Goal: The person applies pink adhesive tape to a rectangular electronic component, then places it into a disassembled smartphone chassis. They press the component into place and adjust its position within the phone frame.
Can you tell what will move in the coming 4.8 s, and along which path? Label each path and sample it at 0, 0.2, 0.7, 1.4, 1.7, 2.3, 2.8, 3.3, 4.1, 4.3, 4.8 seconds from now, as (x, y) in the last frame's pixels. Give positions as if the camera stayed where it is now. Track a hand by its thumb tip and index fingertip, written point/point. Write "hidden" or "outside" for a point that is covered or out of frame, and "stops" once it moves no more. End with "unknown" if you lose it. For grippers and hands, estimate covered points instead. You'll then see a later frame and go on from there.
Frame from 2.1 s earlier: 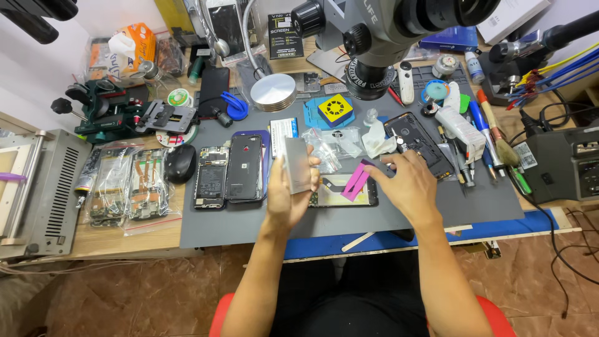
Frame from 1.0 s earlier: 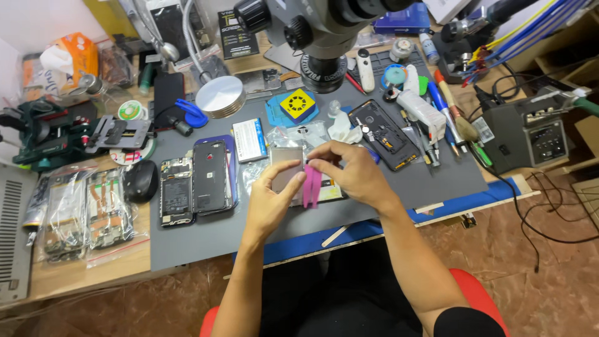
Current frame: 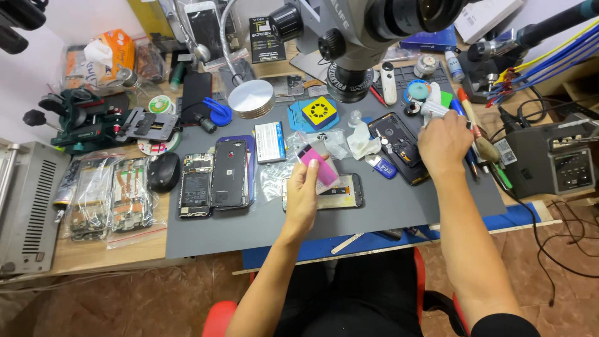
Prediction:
pink adhesive strip: (321, 164) (322, 160) (310, 151) (365, 137) (371, 151) (324, 178) (294, 169) (296, 185) (300, 212) (298, 214) (296, 215)
pink adhesive strip: (314, 168) (316, 166) (304, 157) (356, 141) (363, 155) (323, 185) (295, 177) (296, 191) (295, 218) (293, 219) (291, 221)
black and gold craft knife: hidden hidden hidden hidden (403, 172) (379, 185) (408, 180) (382, 208) (333, 267) stops
left hand: (314, 162)/(327, 155) (316, 157)/(328, 150) (303, 150)/(315, 143) (314, 162)/(306, 135) (312, 155)/(304, 138) (307, 171)/(311, 168) (272, 174)/(281, 165) (275, 190)/(278, 182) (283, 209)/(286, 202) stops
right hand: (424, 131)/(434, 129) (427, 120)/(435, 120) (432, 101)/(433, 99) (372, 152)/(378, 156) (379, 162)/(383, 166) (355, 177)/(353, 173) (390, 184)/(391, 192) (354, 199)/(348, 192) (295, 233)/(301, 233) stops

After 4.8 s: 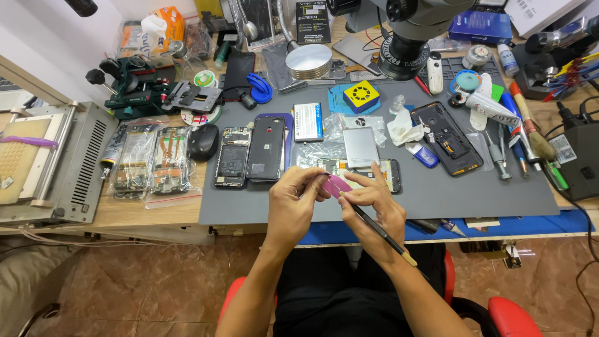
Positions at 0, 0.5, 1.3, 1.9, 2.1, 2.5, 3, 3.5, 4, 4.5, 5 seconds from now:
pink adhesive strip: (340, 183) (337, 181) (331, 181) (330, 180) (335, 179) (334, 179) (290, 164) (351, 190) (344, 191) (323, 171) (325, 173)
pink adhesive strip: (334, 189) (332, 187) (327, 186) (325, 186) (330, 186) (331, 186) (288, 168) (343, 190) (341, 184) (318, 179) (318, 183)
black and gold craft knife: (379, 230) (374, 227) (372, 226) (378, 227) (390, 233) (384, 230) (405, 232) (389, 229) (406, 218) (398, 220) (379, 235)
left hand: (323, 176)/(328, 173) (322, 175)/(325, 172) (313, 172)/(318, 169) (309, 171)/(313, 167) (313, 171)/(317, 166) (310, 170)/(314, 166) (265, 160)/(269, 157) (344, 190)/(338, 164) (339, 192)/(341, 176) (319, 169)/(314, 169) (320, 173)/(316, 167)
right hand: (337, 198)/(343, 200) (336, 194)/(342, 195) (335, 193)/(341, 194) (341, 195)/(348, 197) (348, 199)/(353, 201) (345, 197)/(351, 197) (371, 195)/(375, 196) (343, 196)/(349, 187) (361, 192)/(363, 182) (383, 186)/(372, 164) (343, 213)/(346, 201)

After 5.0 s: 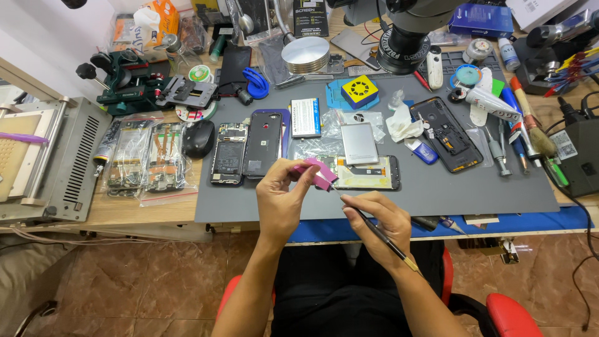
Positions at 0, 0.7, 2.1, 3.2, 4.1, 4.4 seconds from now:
pink adhesive strip: (323, 169) (318, 168) (277, 154) (387, 147) (425, 150) (425, 150)
pink adhesive strip: (316, 180) (313, 178) (277, 170) (340, 183) (358, 177) (340, 175)
black and gold craft knife: (378, 233) (373, 226) (457, 128) (465, 133) stops
left hand: (318, 169)/(314, 163) (312, 167)/(310, 162) (266, 152)/(265, 148) (334, 172)/(333, 166) (338, 171)/(341, 162) (334, 169)/(340, 166)
right hand: (342, 210)/(344, 198) (337, 202)/(338, 194) (461, 145)/(471, 141) (397, 156)/(392, 151) (358, 167)/(353, 165) (344, 178)/(342, 170)

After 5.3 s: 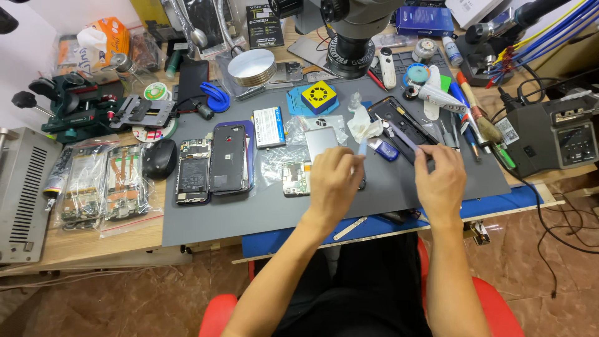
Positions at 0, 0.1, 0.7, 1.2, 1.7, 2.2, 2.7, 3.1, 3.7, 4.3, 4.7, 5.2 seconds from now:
pink adhesive strip: (406, 139) (417, 138) (349, 192) (309, 179) (313, 177) (305, 178) (309, 183) (312, 184) (310, 177) (315, 181) (316, 181) (311, 185)
pink adhesive strip: (362, 148) (366, 150) (381, 158) stops
left hand: (359, 157)/(358, 160) (382, 162)/(378, 165) (353, 190)/(352, 182) (299, 169)/(307, 171) (298, 174)/(306, 178) (304, 176)/(311, 179) (301, 173)/(310, 174) (299, 174)/(309, 177) (296, 172)/(306, 171) (301, 176)/(309, 175) (299, 175)/(306, 181) (297, 172)/(306, 171)
right hand: (420, 150)/(421, 149) (430, 149)/(429, 146) (357, 184)/(356, 171) (327, 181)/(322, 176) (338, 175)/(333, 169) (310, 188)/(308, 173) (315, 182)/(313, 177) (327, 175)/(323, 169) (320, 179)/(317, 176) (317, 177)/(311, 169) (308, 185)/(305, 173) (312, 182)/(308, 180)

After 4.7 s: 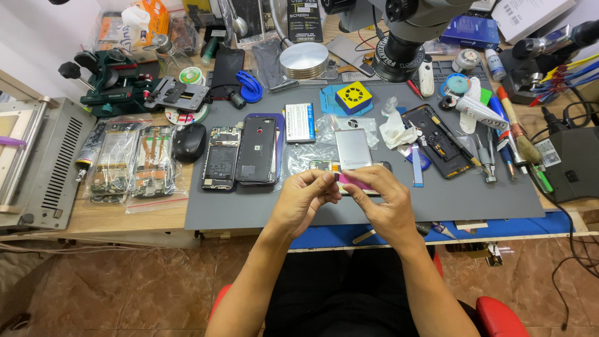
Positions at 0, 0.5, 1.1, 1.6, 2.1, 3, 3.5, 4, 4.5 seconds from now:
pink adhesive strip: (354, 182) (348, 184) (340, 176) (342, 178) (346, 176) (345, 183) (343, 185) (417, 153) (419, 155)
left hand: (331, 174)/(336, 180) (330, 170)/(338, 171) (335, 174)/(340, 172) (339, 179)/(340, 174) (344, 184)/(345, 180) (338, 181)/(339, 183) (333, 179)/(338, 185) (360, 150)/(380, 145) (347, 148)/(368, 147)
right hand: (343, 185)/(342, 171) (347, 182)/(342, 179) (343, 180)/(344, 173) (339, 184)/(343, 175) (351, 177)/(349, 177) (354, 181)/(356, 179) (352, 197)/(353, 180) (424, 156)/(423, 156) (427, 159)/(425, 158)

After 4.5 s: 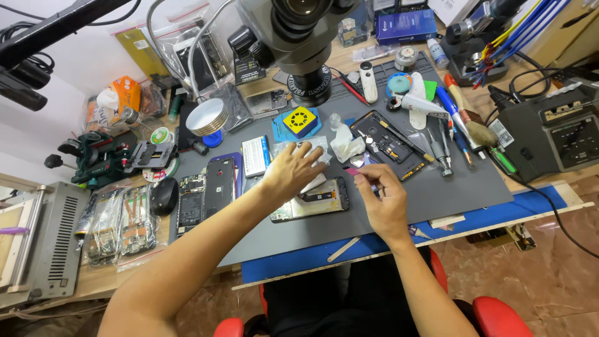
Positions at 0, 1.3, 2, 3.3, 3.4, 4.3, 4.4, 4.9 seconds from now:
silver phone battery: (314, 178) (258, 190) (286, 220) (290, 227) (288, 230) (264, 215) (268, 212) (288, 219)
pink adhesive strip: (352, 171) (333, 173) (305, 213) (298, 211) (294, 213) (262, 200) (267, 201) (266, 221)
left hand: (299, 174)/(318, 169) (232, 186)/(260, 175) (283, 240)/(265, 206) (286, 244)/(281, 214) (285, 251)/(278, 216) (222, 237)/(241, 189) (228, 228)/(244, 188) (254, 207)/(258, 202)
right hand: (359, 174)/(359, 173) (337, 179)/(336, 178) (309, 209)/(319, 212) (304, 206)/(313, 212) (299, 208)/(308, 216) (286, 205)/(280, 201) (283, 209)/(286, 207) (294, 214)/(296, 208)

